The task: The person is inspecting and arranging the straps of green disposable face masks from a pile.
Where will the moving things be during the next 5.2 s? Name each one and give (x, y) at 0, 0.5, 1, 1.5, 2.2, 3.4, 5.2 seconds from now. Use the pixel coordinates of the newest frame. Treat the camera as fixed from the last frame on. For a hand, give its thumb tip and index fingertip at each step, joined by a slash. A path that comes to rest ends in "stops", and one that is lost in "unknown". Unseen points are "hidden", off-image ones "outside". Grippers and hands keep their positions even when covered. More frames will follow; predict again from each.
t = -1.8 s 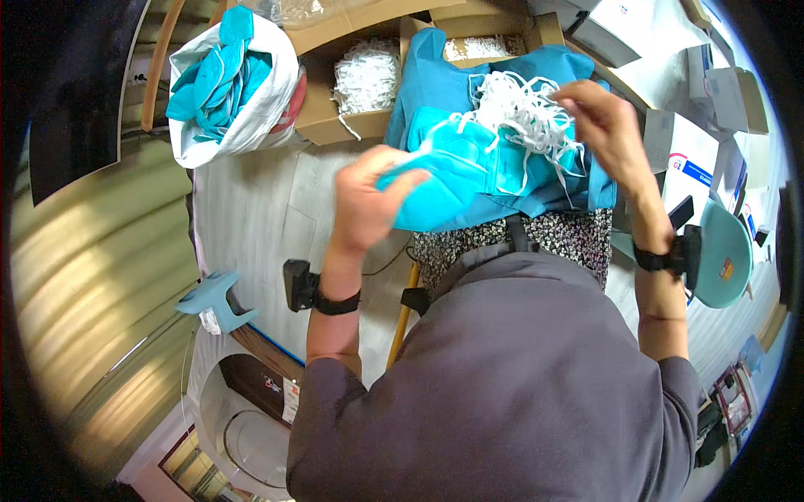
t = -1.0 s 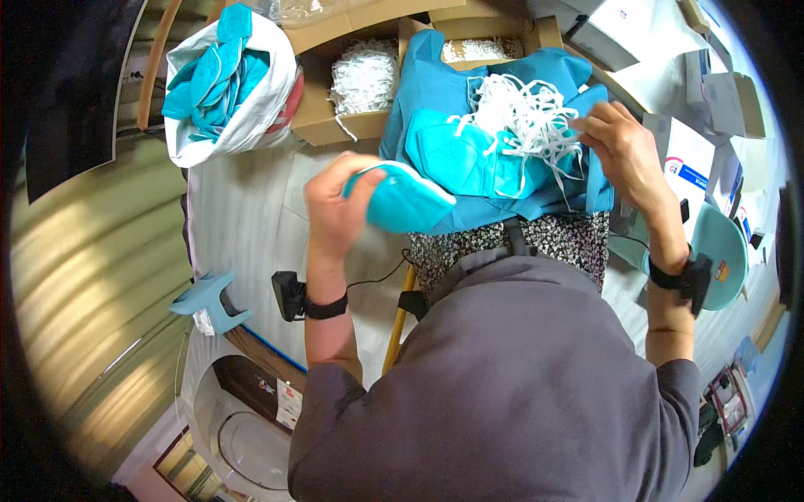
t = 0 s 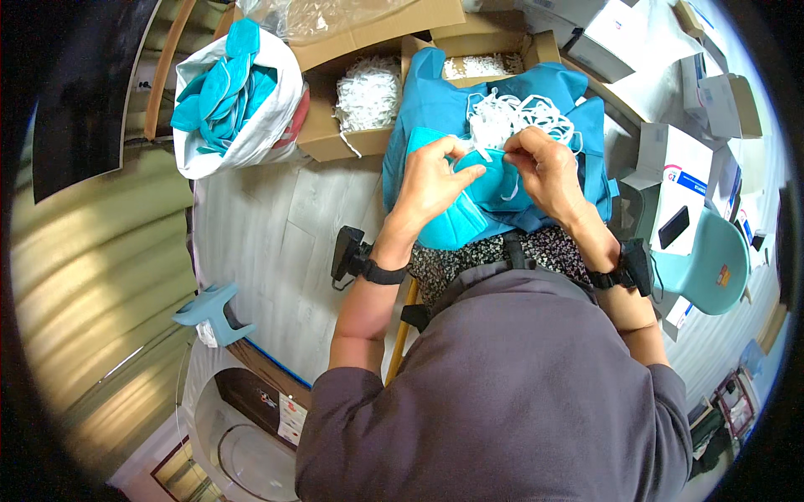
stack of teal face masks: (450, 226) (496, 224) (413, 206) (428, 215) (434, 218) (478, 264) (453, 246)
teal face mask: (492, 179) (514, 194) (509, 200) (516, 209) (524, 248) (505, 234) (506, 188)
left hand: (480, 172)/(467, 158) (504, 182)/(496, 182) (494, 203)/(506, 197) (500, 244)/(521, 234) (504, 257)/(523, 247) (482, 243)/(495, 240) (484, 184)/(485, 166)
right hand: (510, 161)/(514, 153) (533, 117)/(540, 124) (511, 185)/(520, 189) (545, 137)/(541, 124) (514, 199)/(519, 196) (510, 184)/(513, 177) (513, 176)/(500, 164)

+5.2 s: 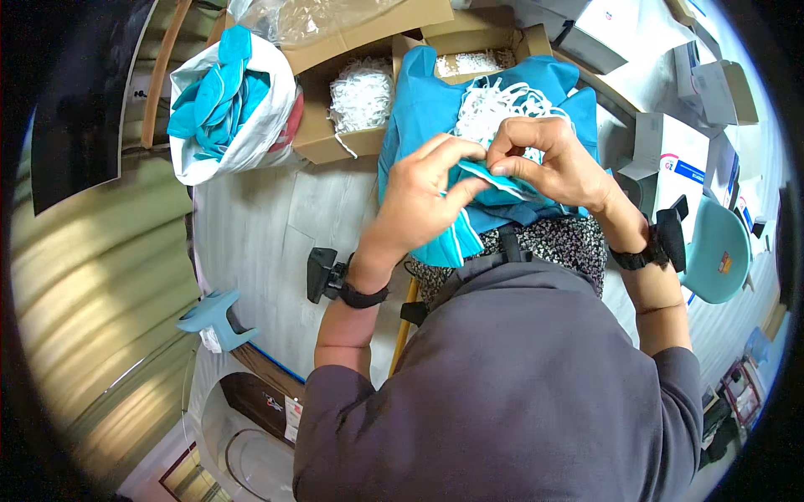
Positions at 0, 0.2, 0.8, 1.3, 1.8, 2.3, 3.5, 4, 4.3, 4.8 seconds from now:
stack of teal face masks: (447, 242) (451, 232) (451, 255) (463, 248) (445, 251) (436, 252) (448, 237) (426, 226) (419, 239) (460, 248)
teal face mask: (498, 182) (486, 191) (472, 208) (485, 193) (463, 173) (455, 201) hidden hidden hidden hidden
left hand: (476, 178)/(476, 160) (447, 182)/(459, 180) (471, 202)/(462, 181) (483, 182)/(475, 181) (449, 172)/(447, 171) (437, 202)/(436, 198) (441, 170)/(433, 192) (404, 159)/(402, 181) (424, 172)/(413, 166) (448, 175)/(444, 194)
right hand: (504, 170)/(491, 158) (550, 140)/(543, 130) (478, 170)/(476, 154) (495, 128)/(489, 138) (486, 145)/(490, 125) (525, 139)/(513, 122) (465, 194)/(467, 187) (509, 179)/(506, 155) (475, 161)/(479, 142) (464, 169)/(475, 160)

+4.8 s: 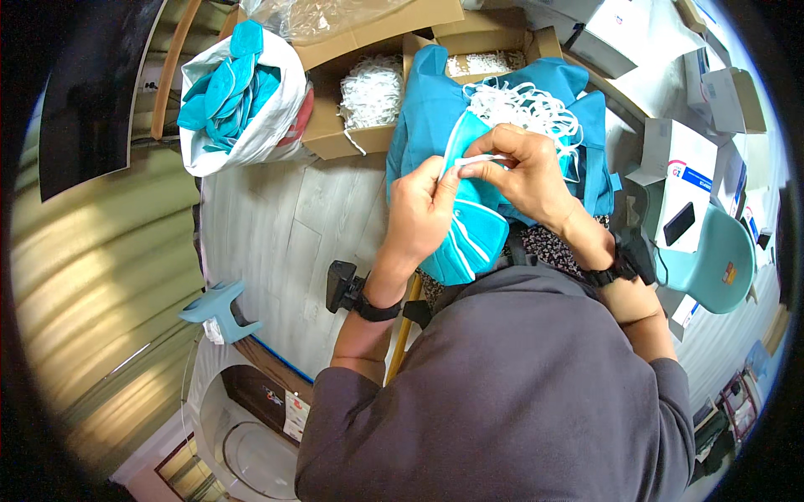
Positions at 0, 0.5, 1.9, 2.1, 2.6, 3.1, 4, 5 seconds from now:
stack of teal face masks: (465, 245) (446, 251) (475, 277) (463, 264) (433, 226) (478, 216) (442, 232) (442, 244)
teal face mask: (471, 157) (489, 190) hidden hidden hidden hidden hidden hidden
teal face mask: hidden hidden hidden hidden hidden (502, 163) (473, 177) (484, 224)
left hand: (455, 171)/(450, 190) (457, 207)/(463, 199) (465, 220)/(452, 239) (447, 215)/(429, 240) (429, 160)/(414, 182) (494, 158)/(487, 159) (453, 177)/(445, 149) (446, 218)/(462, 209)
right hand: (470, 166)/(482, 158) (535, 110)/(531, 96) (471, 205)/(468, 193) (469, 143)/(462, 131) (506, 157)/(485, 148) (515, 160)/(512, 151) (502, 168)/(496, 159) (504, 207)/(481, 187)

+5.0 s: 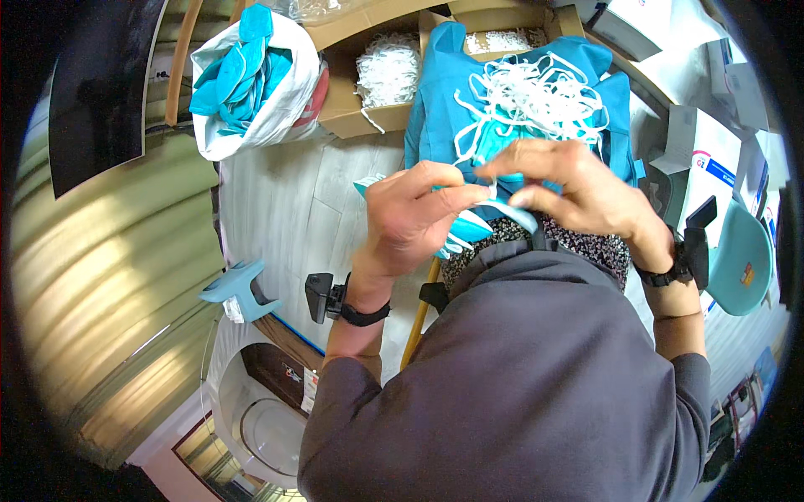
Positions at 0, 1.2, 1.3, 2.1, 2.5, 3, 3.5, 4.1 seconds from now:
stack of teal face masks: (459, 230) (381, 212) (423, 182) (238, 76) (255, 81) (229, 103) hidden hidden
left hand: (463, 203)/(479, 194) (322, 138)/(337, 178) (354, 133)/(376, 157) (259, 77)/(240, 62) (270, 73)/(258, 60) (247, 90)/(222, 79) (413, 103)/(412, 115) (517, 142)/(507, 128)
right hand: (523, 194)/(499, 172) (532, 178)/(508, 98) (485, 227)/(446, 93) (509, 107)/(506, 87) (509, 103)/(511, 93) (528, 90)/(522, 80) (516, 162)/(504, 141) (552, 131)/(546, 100)

